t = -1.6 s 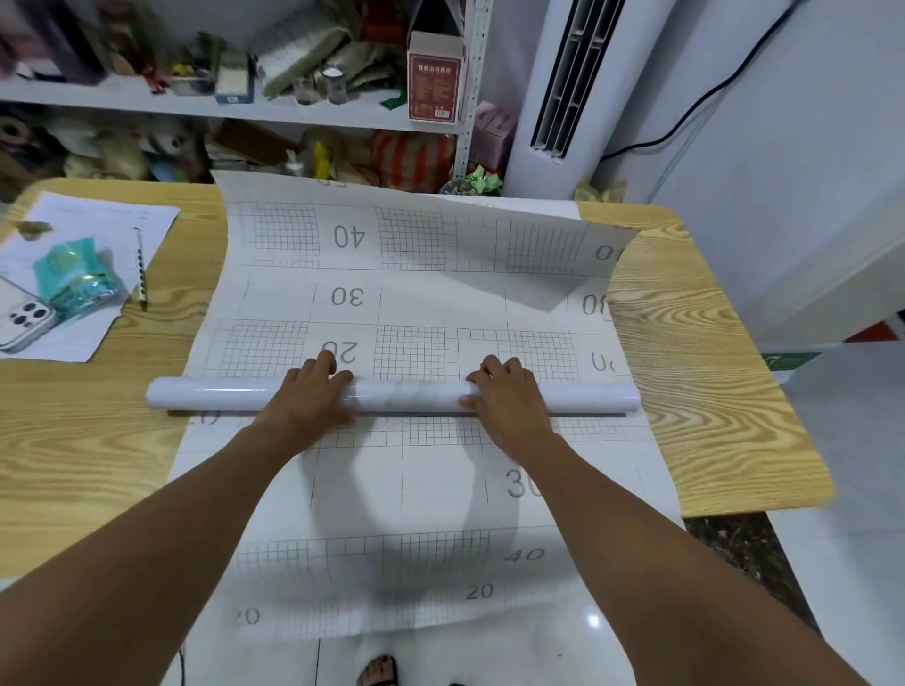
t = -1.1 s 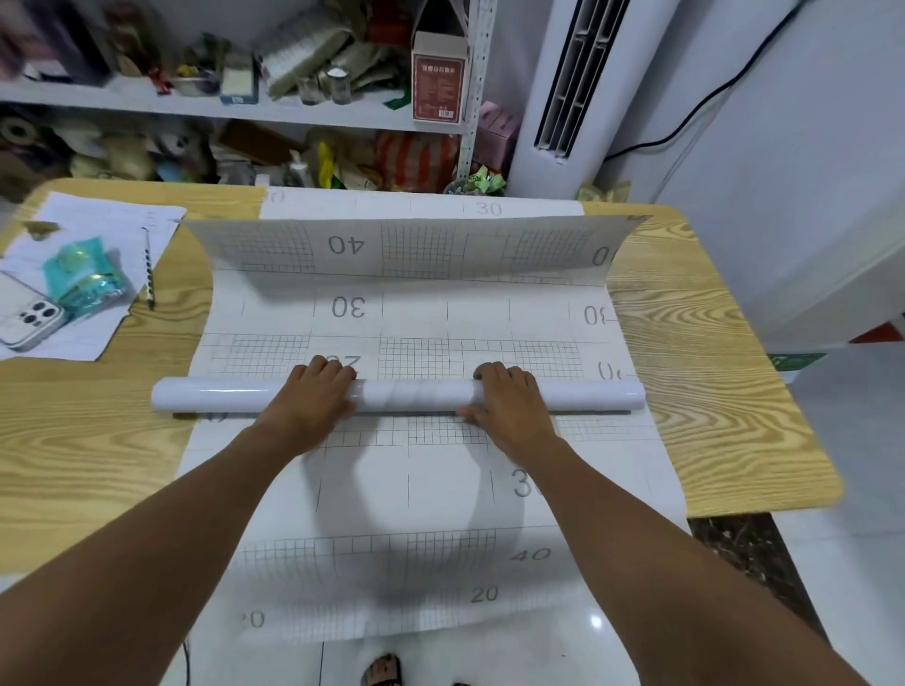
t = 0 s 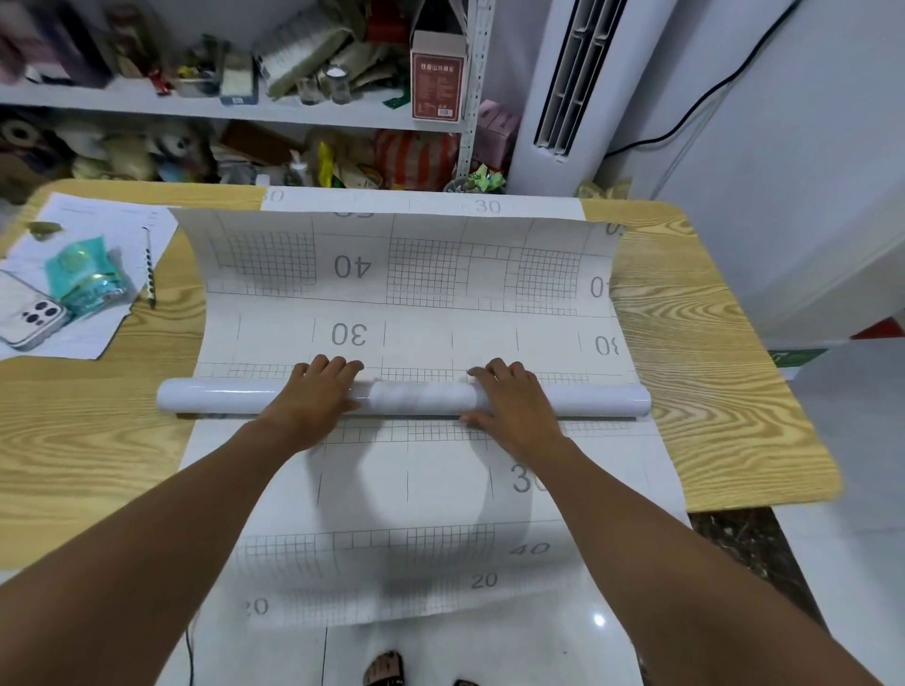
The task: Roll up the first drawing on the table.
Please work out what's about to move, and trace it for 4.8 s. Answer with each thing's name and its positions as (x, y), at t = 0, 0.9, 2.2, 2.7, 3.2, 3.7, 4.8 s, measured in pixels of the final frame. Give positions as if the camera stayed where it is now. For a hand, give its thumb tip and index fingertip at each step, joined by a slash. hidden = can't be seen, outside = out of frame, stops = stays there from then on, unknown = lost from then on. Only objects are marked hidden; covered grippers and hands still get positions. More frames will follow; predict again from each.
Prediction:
left hand: (360, 393)/(361, 359) (367, 406)/(363, 374) (367, 388)/(362, 372) (369, 404)/(359, 369) (364, 400)/(358, 374) (357, 390)/(361, 360) (338, 404)/(360, 382)
right hand: (459, 414)/(472, 374) (471, 387)/(475, 371) (461, 402)/(478, 375) (469, 395)/(465, 361) (466, 394)/(473, 378) (472, 406)/(478, 381) (473, 404)/(480, 381)

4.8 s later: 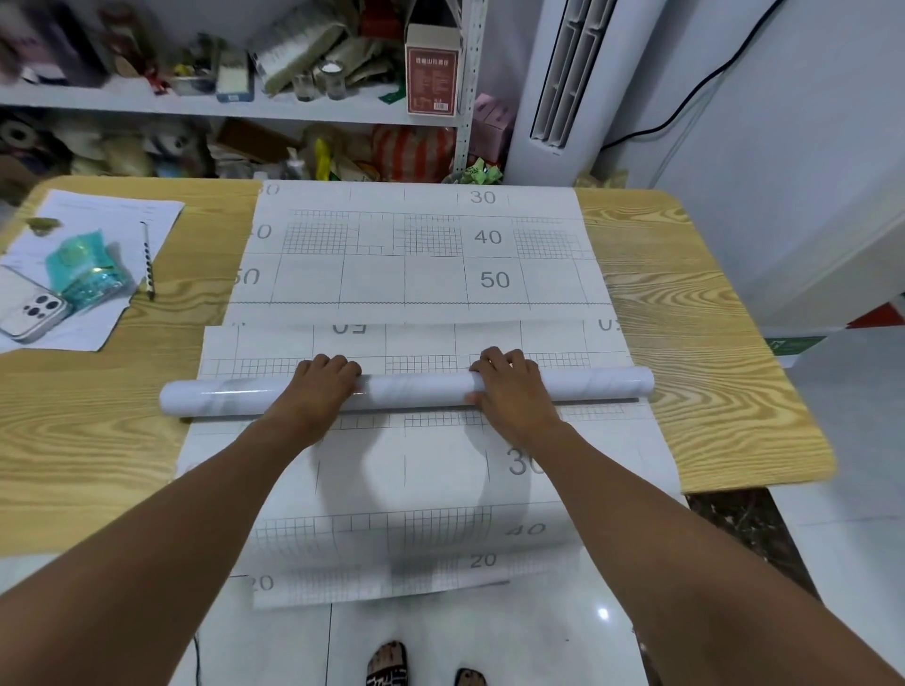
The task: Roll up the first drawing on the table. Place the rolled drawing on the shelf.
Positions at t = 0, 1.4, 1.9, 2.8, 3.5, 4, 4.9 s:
white glossy roll of grid-backed paper: (409, 390) (406, 389) (404, 377) (402, 340) (350, 94) outside hidden
left hand: (335, 391)/(356, 369) (351, 409)/(353, 371) (348, 380)/(353, 361) (336, 369)/(341, 335) (268, 115)/(246, 74) outside unknown
right hand: (468, 389)/(475, 367) (471, 373)/(474, 366) (455, 387)/(471, 360) (456, 359)/(476, 333) (440, 115)/(475, 86) outside unknown

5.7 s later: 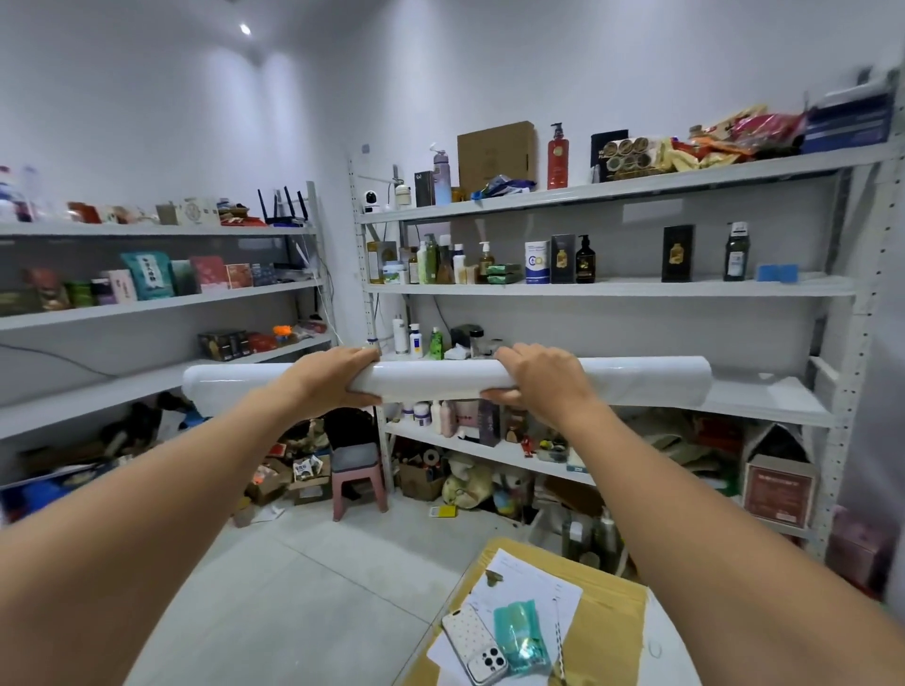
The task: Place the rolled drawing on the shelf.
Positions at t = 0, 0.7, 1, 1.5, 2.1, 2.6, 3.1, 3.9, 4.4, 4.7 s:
white glossy roll of grid-backed paper: (441, 379) (380, 364) (366, 329) (387, 322) (468, 305) (519, 305) (549, 312) (640, 345) (661, 360) (671, 367)
left hand: (378, 400)/(376, 367) (343, 382)/(343, 365) (342, 340)/(344, 326) (370, 331)/(373, 319) (453, 314)/(454, 303) (505, 312)/(506, 303) (536, 318)/(538, 310) (620, 349)/(621, 340) (639, 364)/(639, 356) (650, 370)/(648, 363)
right hand: (481, 387)/(501, 353) (405, 369)/(419, 347) (389, 335)/(402, 323) (408, 330)/(424, 322) (486, 312)/(501, 306) (534, 311)/(547, 305) (564, 319)/(578, 314) (653, 350)/(667, 342) (675, 365)/(686, 358) (686, 374)/(696, 367)

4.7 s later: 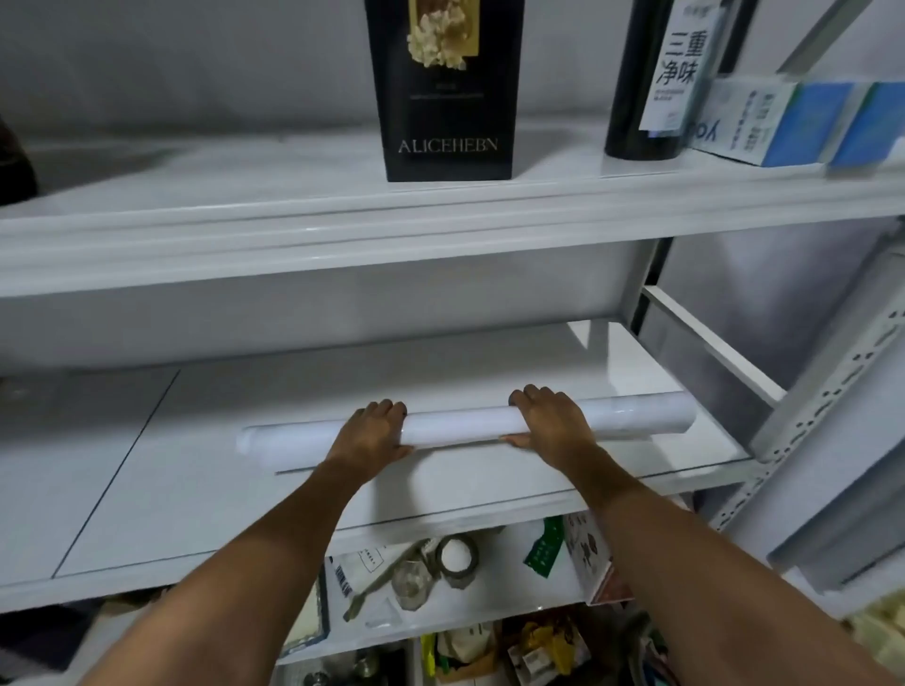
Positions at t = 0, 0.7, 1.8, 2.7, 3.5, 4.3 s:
white glossy roll of grid-backed paper: (464, 426) (487, 403) (493, 394) (496, 400) (490, 411) hidden
left hand: (414, 443)/(403, 412) (430, 453)/(429, 404) (425, 437)/(432, 384) (446, 412)/(432, 384) (449, 374)/(447, 333) unknown
right hand: (502, 436)/(516, 402) (526, 424)/(536, 392) (521, 417)/(526, 372) (513, 406)/(517, 368) (524, 378)/(529, 342) unknown

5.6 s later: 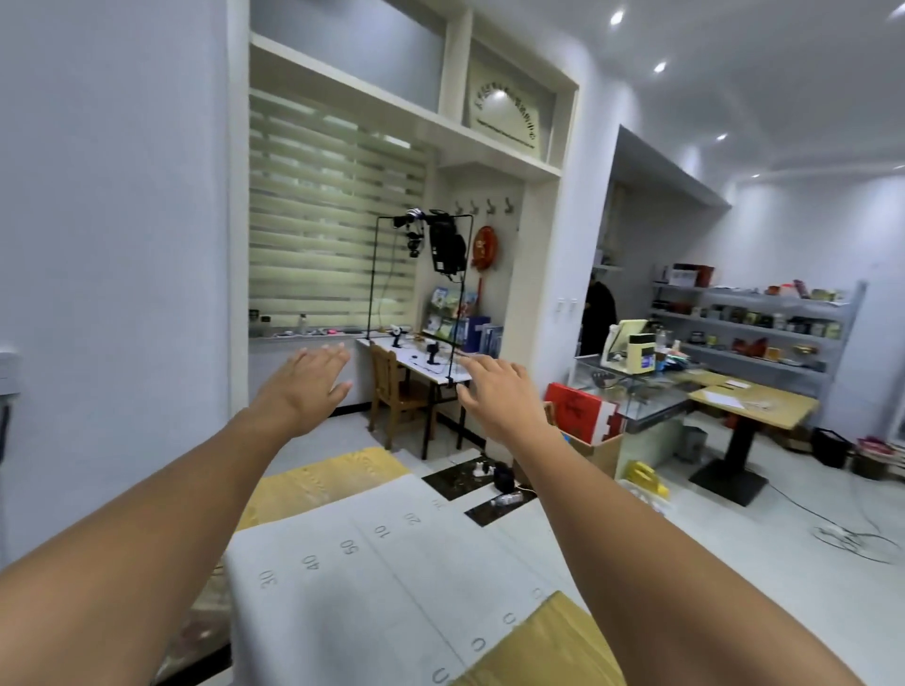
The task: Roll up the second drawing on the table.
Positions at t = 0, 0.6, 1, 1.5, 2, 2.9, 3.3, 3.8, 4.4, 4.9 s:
left hand: (348, 377)/(349, 344) (523, 381)/(518, 349) (619, 391)/(611, 363) (642, 389)/(636, 365) (610, 377)/(607, 355) (596, 379)/(584, 367) (536, 374)/(523, 362) (484, 384)/(469, 374) (469, 438)/(455, 438) (446, 482)/(431, 488)
right hand: (457, 379)/(457, 351) (620, 400)/(614, 374) (681, 405)/(673, 385) (701, 409)/(694, 392) (659, 384)/(654, 370) (626, 384)/(615, 373) (558, 371)/(548, 361) (501, 380)/(487, 369) (464, 422)/(450, 419) (441, 454)/(427, 453)

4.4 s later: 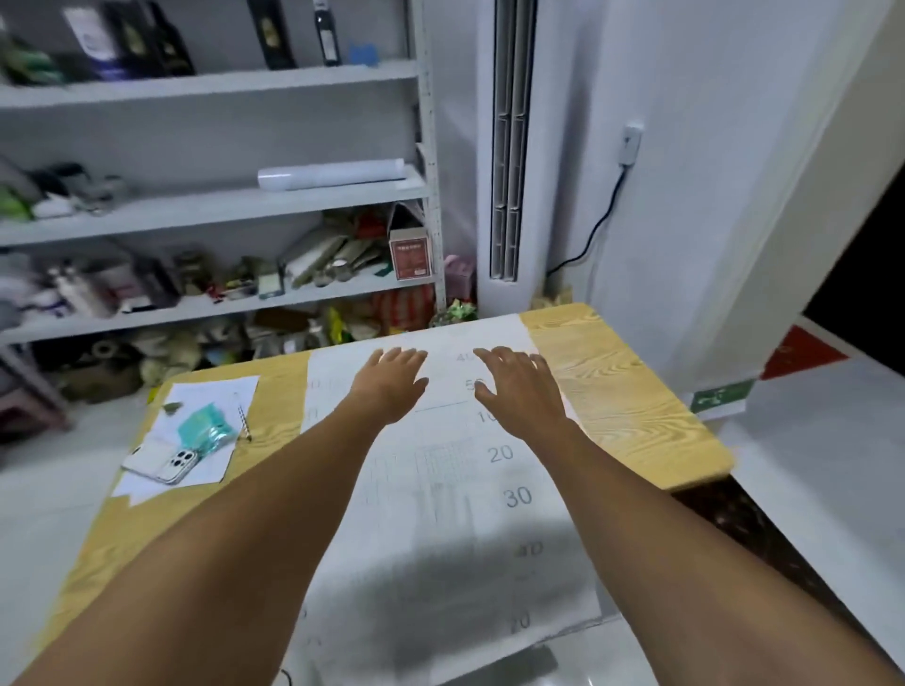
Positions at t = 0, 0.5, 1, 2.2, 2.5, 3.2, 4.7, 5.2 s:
white sheet with numbered grid: (431, 488) (431, 488) (431, 488) (451, 423) (448, 413) (450, 408) (447, 396) (446, 394)
left hand: (426, 373)/(423, 345) (427, 397)/(422, 375) (436, 452)/(426, 424) (464, 438)/(450, 410) (472, 450)/(454, 415) (457, 444)/(449, 418) (453, 456)/(449, 419) (462, 425)/(459, 417)
right hand: (478, 377)/(477, 345) (477, 389)/(473, 364) (453, 416)/(448, 397) (459, 417)/(461, 394) (457, 411)/(456, 394) (464, 440)/(460, 415) (465, 491)/(456, 481) (465, 458)/(470, 454)

